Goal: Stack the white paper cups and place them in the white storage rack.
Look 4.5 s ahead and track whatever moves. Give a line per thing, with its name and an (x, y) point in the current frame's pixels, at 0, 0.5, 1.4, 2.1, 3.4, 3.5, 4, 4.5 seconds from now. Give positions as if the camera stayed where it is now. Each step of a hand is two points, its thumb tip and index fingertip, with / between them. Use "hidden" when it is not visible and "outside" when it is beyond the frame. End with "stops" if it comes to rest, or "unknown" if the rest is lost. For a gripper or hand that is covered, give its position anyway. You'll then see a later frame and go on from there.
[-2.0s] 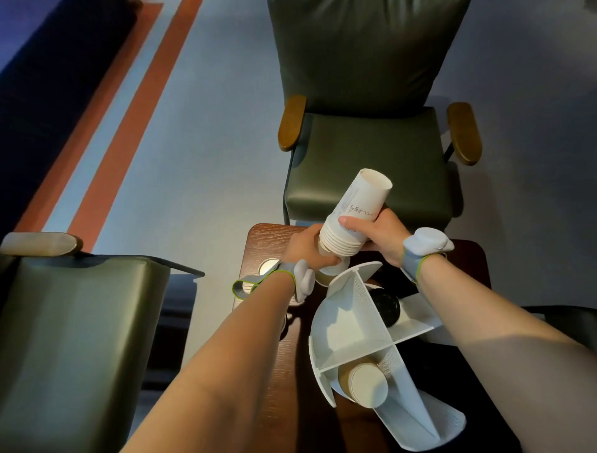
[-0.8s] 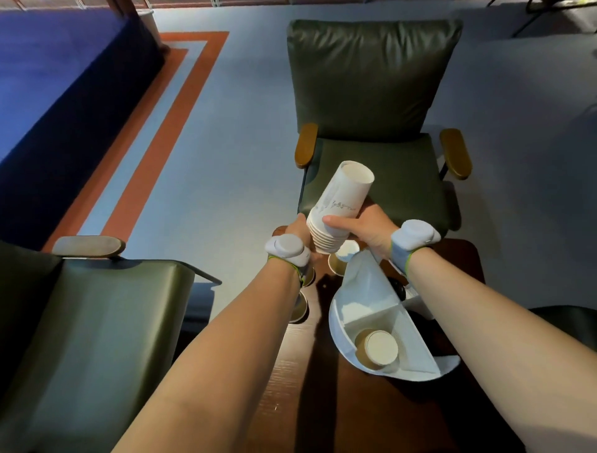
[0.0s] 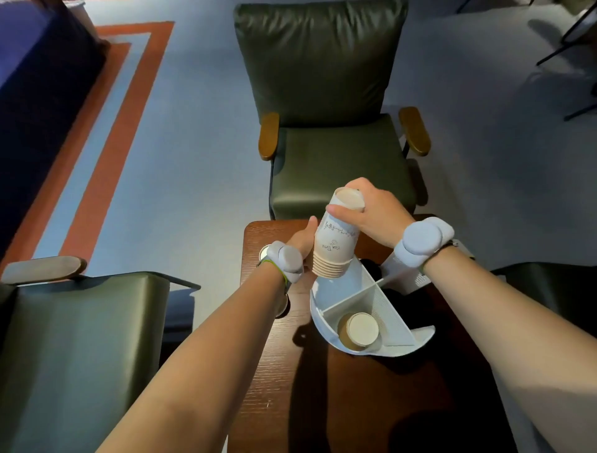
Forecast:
stack of white paper cups: (338, 234) (334, 270) (334, 298) (329, 288) stops
brown paper cup: (317, 243) (317, 243) (317, 243) (317, 243) (304, 233) (299, 226) (266, 254) (266, 267)
brown paper cup: (266, 254) (266, 254) (266, 254) (266, 254) (278, 256) (278, 256) (275, 269) (269, 275)
brown paper cup: (282, 305) (282, 305) (282, 305) (282, 305) (282, 305) (282, 305) (270, 300) (273, 302)
left hand: (317, 217)/(328, 239) (327, 264)/(322, 274) (331, 270)/(327, 286) (281, 240)/(279, 245) (281, 269)/(268, 244) (281, 272)/(265, 246) (270, 277)/(256, 272) (275, 302)/(256, 282)
right hand: (328, 207)/(340, 190) (326, 268)/(329, 237) (344, 286)/(347, 294) (306, 216)/(305, 210) (313, 234)/(300, 218) (307, 228)/(294, 210) (264, 258)/(255, 237) (268, 269)/(259, 256)

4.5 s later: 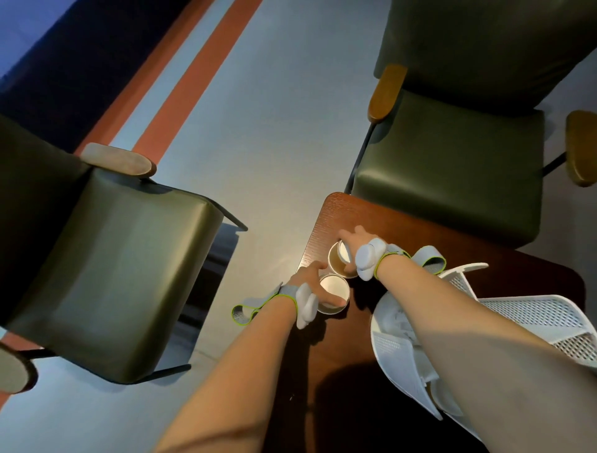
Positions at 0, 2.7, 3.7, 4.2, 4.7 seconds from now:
brown paper cup: (344, 257) (334, 304) (326, 308) (333, 421) outside
brown paper cup: (332, 293) (330, 314) hidden hidden hidden
left hand: (341, 301)/(322, 265) (308, 291)/(303, 291) unknown
right hand: (346, 260)/(339, 238) (329, 272)/(341, 284) (324, 265)/(325, 268) (323, 350)/(333, 342) outside/(436, 436)

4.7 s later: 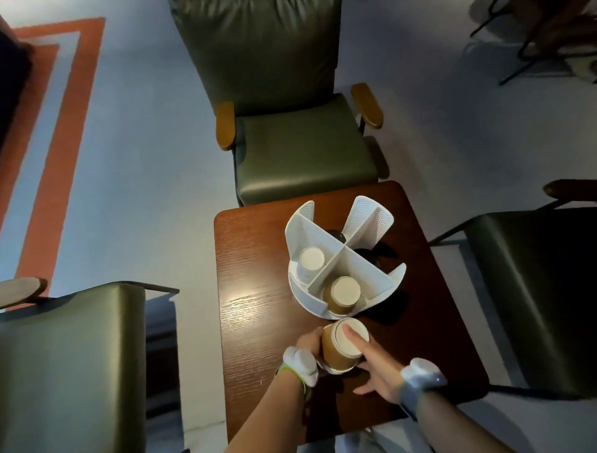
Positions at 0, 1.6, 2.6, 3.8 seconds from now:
brown paper cup: (345, 343) (424, 343) (395, 292) (395, 292)
left hand: (326, 331)/(329, 336) (337, 288)/(362, 288) (317, 292)/(296, 302) (305, 286)/(301, 272)
right hand: (342, 325)/(349, 325) (365, 296)/(365, 278) (369, 273)/(370, 267) (379, 277)/(380, 275)

